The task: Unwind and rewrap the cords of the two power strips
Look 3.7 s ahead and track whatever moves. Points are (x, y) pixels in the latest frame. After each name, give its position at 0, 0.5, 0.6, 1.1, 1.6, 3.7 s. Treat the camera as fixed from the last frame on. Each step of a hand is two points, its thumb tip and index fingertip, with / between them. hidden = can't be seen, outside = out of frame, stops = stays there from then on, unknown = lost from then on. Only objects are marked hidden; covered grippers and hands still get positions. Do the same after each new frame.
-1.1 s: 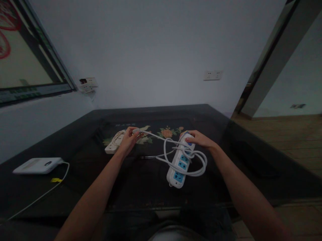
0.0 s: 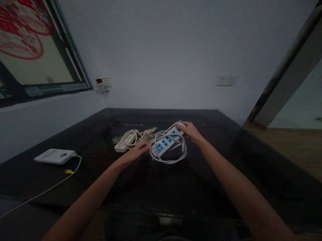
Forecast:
white power strip with blue sockets and cord: (168, 141) (150, 145) (150, 145) (150, 147) (149, 145) (147, 144)
left hand: (152, 146)/(153, 148) (144, 146)/(141, 145) (144, 144)/(141, 144) (144, 140)/(146, 142) (146, 141)/(147, 140) (138, 148)/(133, 143)
right hand: (175, 125)/(175, 127) (155, 130)/(158, 134) (155, 130)/(157, 135) (153, 129)/(155, 133) (155, 124)/(155, 127) (167, 140)/(167, 136)

